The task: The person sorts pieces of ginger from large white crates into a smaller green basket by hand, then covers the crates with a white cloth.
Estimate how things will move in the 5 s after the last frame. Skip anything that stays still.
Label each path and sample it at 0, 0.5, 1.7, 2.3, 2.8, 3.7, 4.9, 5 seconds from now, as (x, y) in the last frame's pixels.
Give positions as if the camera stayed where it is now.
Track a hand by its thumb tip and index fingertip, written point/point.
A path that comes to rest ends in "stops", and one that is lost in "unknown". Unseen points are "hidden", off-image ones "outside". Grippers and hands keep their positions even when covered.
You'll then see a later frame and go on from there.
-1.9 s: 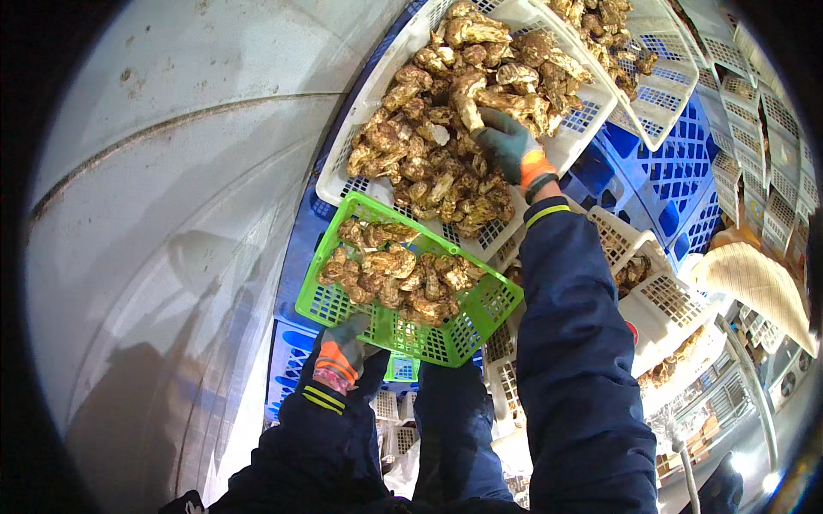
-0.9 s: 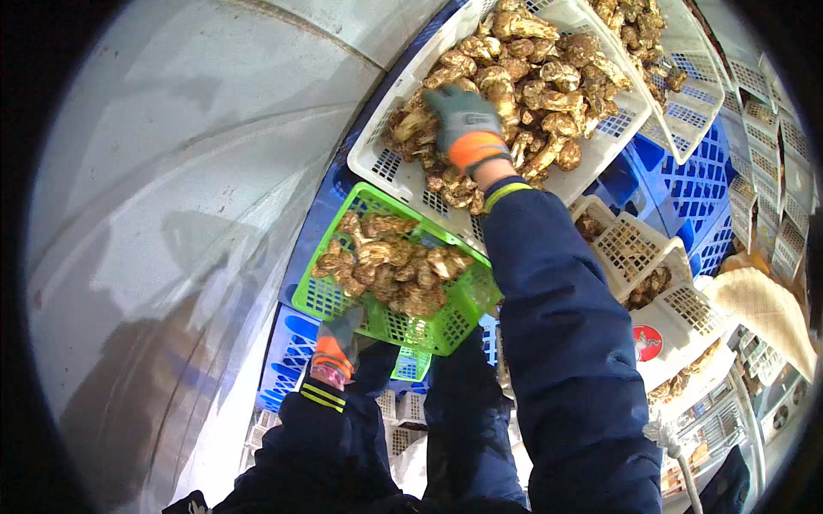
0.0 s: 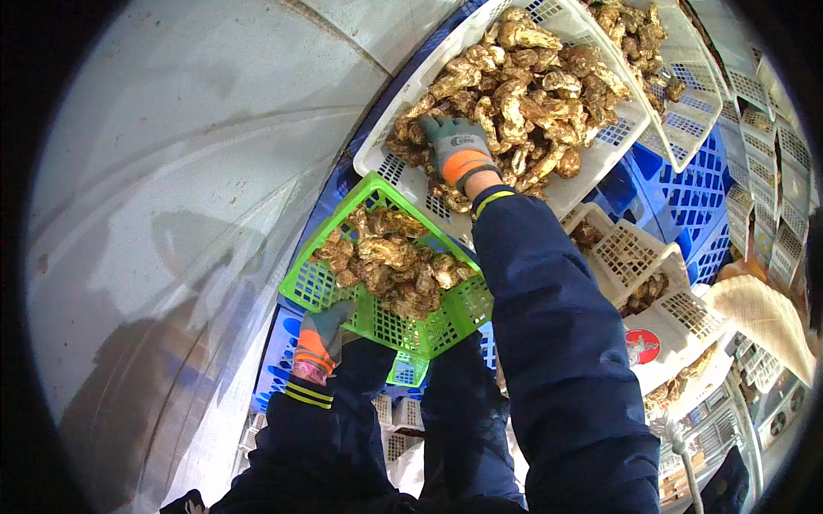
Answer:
long brown ginger piece: hidden hidden (439, 150) (417, 196) hidden hidden hidden hidden
left hand: (350, 306)/(347, 295) (347, 310)/(350, 300) (356, 316)/(356, 305) (360, 326)/(358, 305) (357, 314)/(352, 298) (356, 313)/(356, 305) (361, 322)/(358, 301) (361, 330)/(357, 305)
right hand: (435, 139)/(426, 118) (505, 119)/(473, 107) (463, 160)/(455, 139) (430, 216)/(418, 196) (456, 171)/(437, 157) (448, 183)/(436, 163) (484, 167)/(478, 155) (493, 158)/(484, 146)

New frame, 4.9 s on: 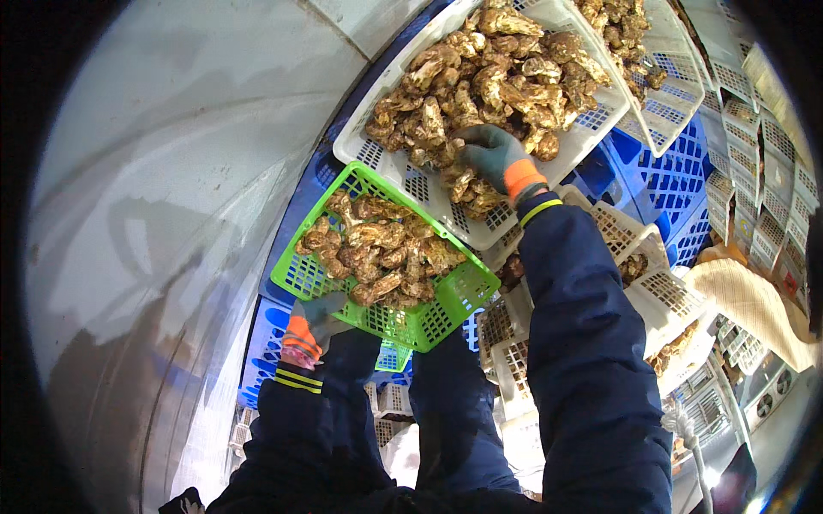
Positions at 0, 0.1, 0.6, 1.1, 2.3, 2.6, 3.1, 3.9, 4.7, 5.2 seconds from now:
green plastic basket: (381, 257) (382, 256) (391, 254) (380, 257) (370, 260) (371, 260) (367, 258) (383, 256) (451, 266) (544, 322)
left hand: (347, 307)/(342, 286) (346, 315)/(341, 290) (345, 306)/(343, 289) (340, 298)/(333, 283) (337, 299)/(331, 285) (334, 304)/(330, 290) (341, 297)/(336, 285) (346, 296)/(340, 279) (356, 317)/(371, 288) (358, 316)/(365, 300)
right hand: (466, 151)/(460, 139) (476, 142)/(466, 130) (486, 188)/(485, 181) (412, 174)/(419, 174) (373, 129)/(394, 137) (393, 130)/(416, 129) (390, 149)/(392, 145) (413, 172)/(403, 162) (625, 401)/(600, 356) (584, 444)/(598, 431)

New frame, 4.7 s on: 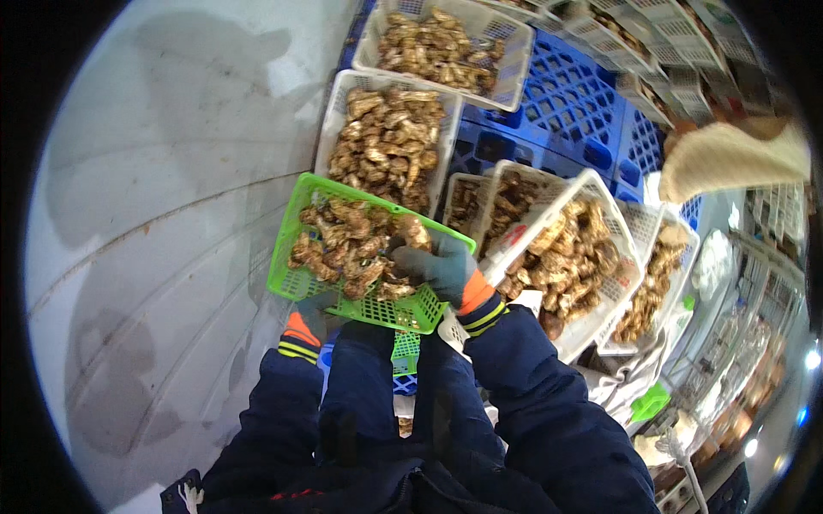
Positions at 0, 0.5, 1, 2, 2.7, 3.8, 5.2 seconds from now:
green plastic basket: (366, 253) (358, 243) (571, 270) (636, 302) (651, 293) stops
white cloth with metal eyelets: (633, 383) (633, 383) (633, 383) (633, 383) (633, 383) (523, 474) (604, 371)
left hand: (333, 295)/(342, 283) (305, 269)/(312, 268) (502, 289)/(503, 278) (638, 297)/(621, 292) (573, 367)/(563, 363) (476, 498)/(493, 489) (699, 469)/(710, 450)
right hand: (399, 255)/(396, 246) (530, 339)/(549, 328) (531, 365)/(537, 351) (501, 403)/(496, 392) (402, 450)/(395, 452) (485, 507)/(479, 505) (571, 447)/(574, 437)

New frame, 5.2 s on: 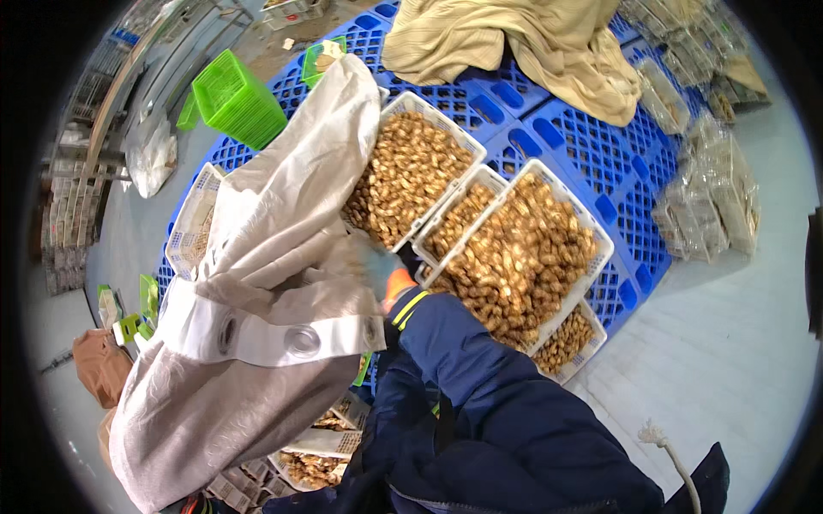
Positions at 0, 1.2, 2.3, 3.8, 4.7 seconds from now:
white cloth with metal eyelets: (264, 283) (303, 200) (430, 221) (441, 272) (268, 295)
left hand: (111, 442)/(107, 423) (349, 366)/(361, 326) (446, 209)/(431, 178) (605, 438)/(614, 409) (380, 403)/(385, 390)
right hand: (322, 272)/(315, 267) (431, 12)/(439, 6) (517, 295)/(503, 294) (715, 311)/(713, 312) (351, 344)/(352, 332)

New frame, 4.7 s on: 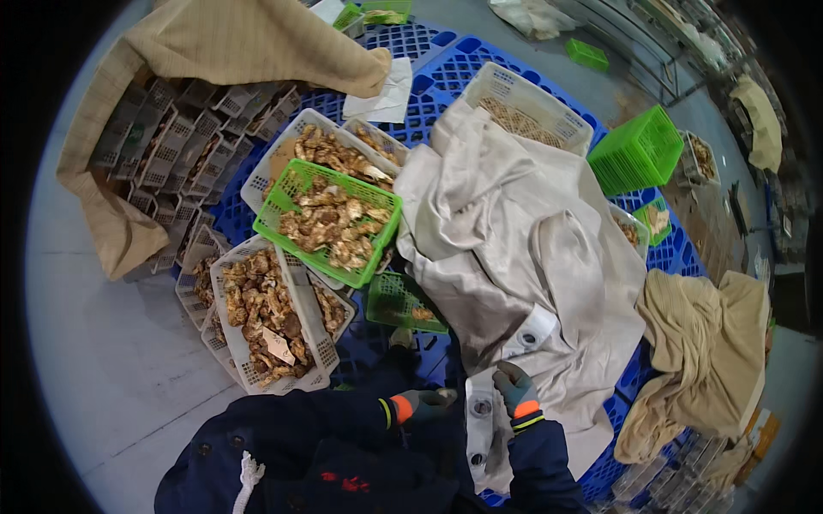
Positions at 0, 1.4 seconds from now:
white cloth with metal eyelets: (521, 276) (450, 270)
left hand: (442, 415)/(445, 407) (382, 406)/(390, 399)
right hand: (495, 376)/(497, 367) (415, 348)/(417, 339)

